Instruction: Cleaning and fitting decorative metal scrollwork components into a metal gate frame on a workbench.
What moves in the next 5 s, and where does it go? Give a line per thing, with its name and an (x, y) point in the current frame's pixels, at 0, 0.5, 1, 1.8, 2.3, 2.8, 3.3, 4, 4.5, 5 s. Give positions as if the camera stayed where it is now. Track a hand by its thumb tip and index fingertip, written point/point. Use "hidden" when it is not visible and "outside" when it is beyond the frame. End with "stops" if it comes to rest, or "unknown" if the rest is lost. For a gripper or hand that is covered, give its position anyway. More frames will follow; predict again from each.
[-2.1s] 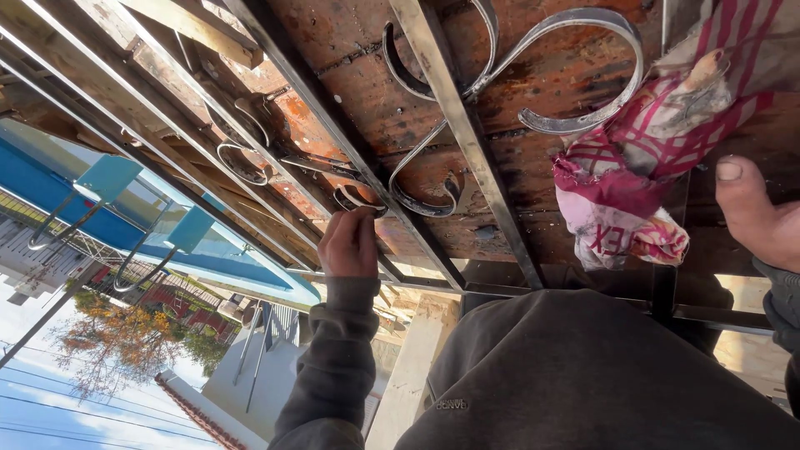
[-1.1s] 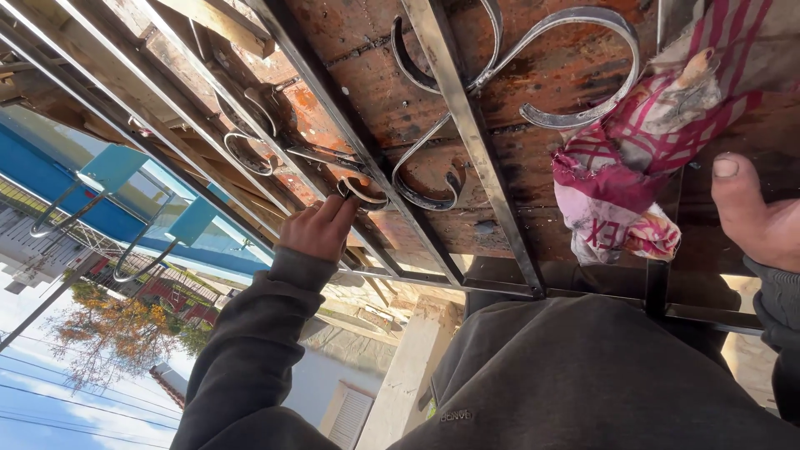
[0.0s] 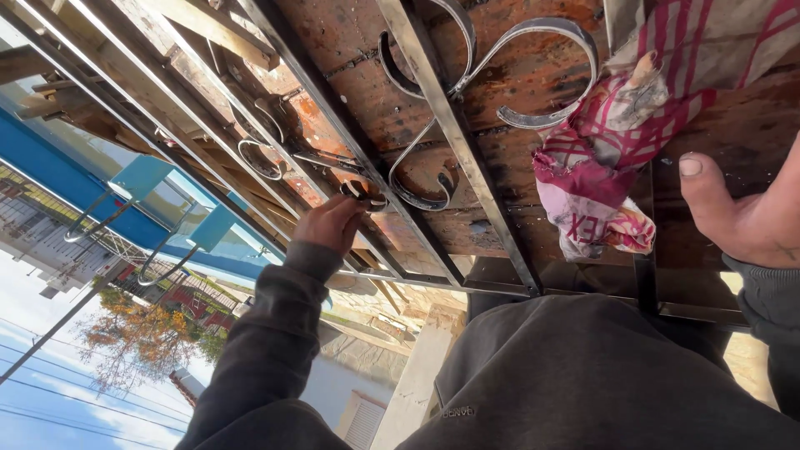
small dark sandpaper piece: (351, 191) (343, 186) (351, 207) (365, 238) (339, 252) (320, 260) (340, 261) (421, 256) (428, 269) (388, 275)
small magenta and white rag with lettering: (588, 205) (588, 205) (588, 205) (582, 188) (410, 176) (413, 203) (383, 145) (529, 204) stops
left hand: (361, 211)/(364, 201) (359, 213)/(361, 204) (375, 218)/(375, 208) (368, 250)/(362, 240) (342, 266)/(330, 254) (327, 271)/(309, 260) (343, 274)/(331, 262) (416, 257)/(418, 248) (420, 281)/(420, 261) (379, 280)/(383, 272)
right hand: (688, 175)/(780, 91) (685, 177)/(736, 94) (697, 170)/(746, 87) (546, 221)/(549, 190) (392, 201)/(377, 183) (375, 212)/(375, 185) (326, 180)/(323, 174) (421, 271)/(423, 244) (442, 270)/(436, 256) (399, 276)/(392, 262)

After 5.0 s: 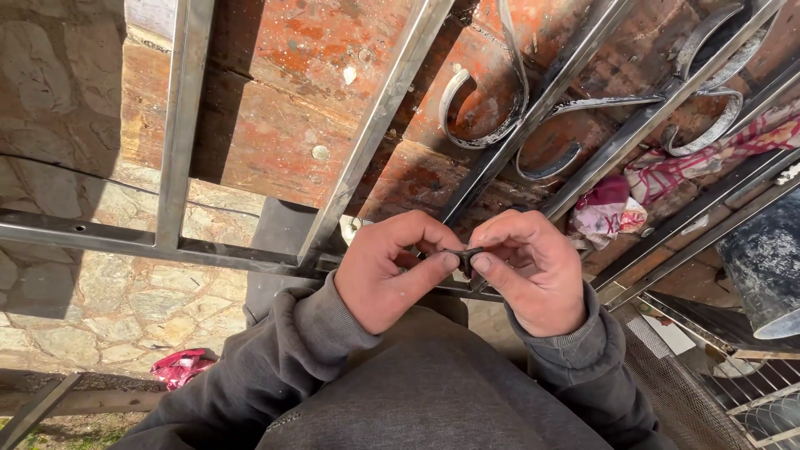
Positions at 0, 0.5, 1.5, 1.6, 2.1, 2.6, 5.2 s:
small dark sandpaper piece: (464, 257) (444, 255) hidden hidden hidden (463, 131) (441, 128)
left hand: (450, 264)/(453, 251) (434, 255)/(436, 255) (195, 230)/(189, 211) (188, 224)/(169, 198) (189, 219)/(161, 187) (192, 216)/(165, 190) outside
right hand: (481, 260)/(489, 238) (459, 265)/(459, 244) (468, 161)/(464, 136) (429, 174)/(444, 124) (448, 189)/(442, 121) (506, 185)/(460, 119) (447, 176)/(447, 128)

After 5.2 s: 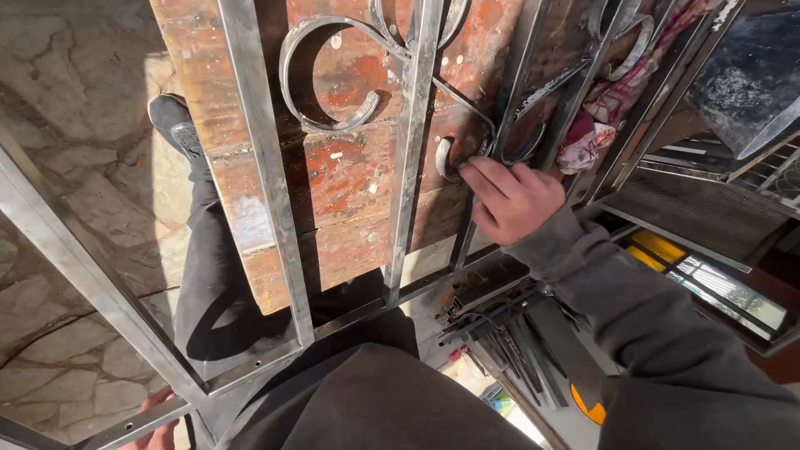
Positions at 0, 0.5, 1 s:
right hand: (479, 195)/(466, 167) (506, 183)/(472, 152) (513, 177)/(479, 150)

